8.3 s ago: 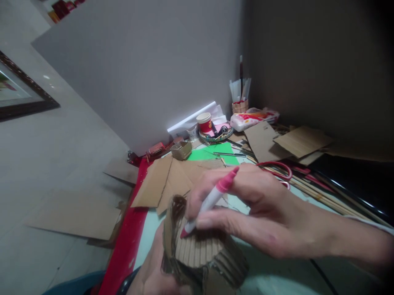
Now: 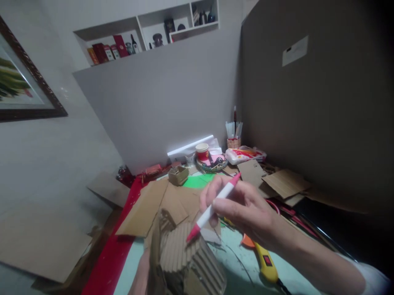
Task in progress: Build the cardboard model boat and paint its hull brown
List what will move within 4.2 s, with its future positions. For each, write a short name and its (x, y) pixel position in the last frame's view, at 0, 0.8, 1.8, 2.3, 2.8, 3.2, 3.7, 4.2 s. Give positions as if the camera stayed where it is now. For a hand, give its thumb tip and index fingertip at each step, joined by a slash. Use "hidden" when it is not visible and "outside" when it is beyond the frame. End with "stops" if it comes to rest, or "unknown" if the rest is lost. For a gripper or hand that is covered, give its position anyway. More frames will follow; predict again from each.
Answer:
cardboard model boat: hidden (152, 229) (148, 225) (159, 234) (170, 243) (180, 251) (168, 225) (158, 214)
white marker with pink ends: (214, 207) (210, 203) (205, 206) (213, 197) (213, 197) (217, 194) (208, 196) (205, 192)
right hand: (211, 204)/(211, 210) (210, 193)/(209, 203) (186, 208)/(194, 208) (195, 202)/(202, 202) (197, 202)/(203, 203) (200, 197)/(204, 198) (197, 199)/(200, 195) (198, 194)/(198, 197)

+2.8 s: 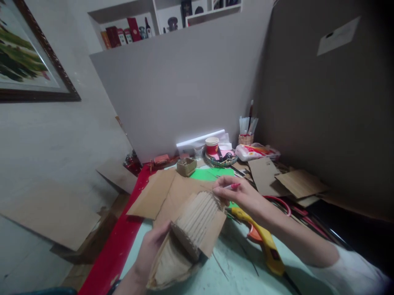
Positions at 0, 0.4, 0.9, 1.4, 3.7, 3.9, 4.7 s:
cardboard model boat: (184, 225) (192, 233) (180, 210) (170, 198) (175, 194) stops
white marker with pink ends: (229, 188) (232, 185) (221, 186) (220, 182) (213, 198) (214, 197) (209, 203)
right hand: (212, 190)/(217, 192) (215, 186)/(218, 188) (211, 188)/(213, 185) (213, 183)/(212, 186) (204, 200)/(205, 207) (206, 198)/(207, 206) (213, 193)/(204, 203)

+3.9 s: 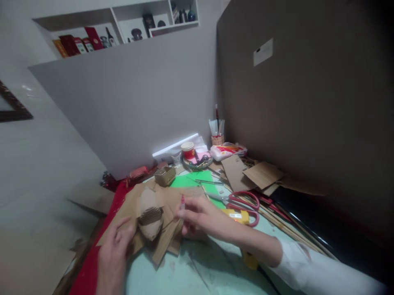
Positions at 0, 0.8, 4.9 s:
white marker with pink ends: (182, 210) (172, 221) hidden
left hand: (132, 222)/(129, 218) (150, 250)/(149, 225) unknown
right hand: (175, 213)/(176, 222) (170, 211)/(162, 225) (222, 110)/(224, 109)

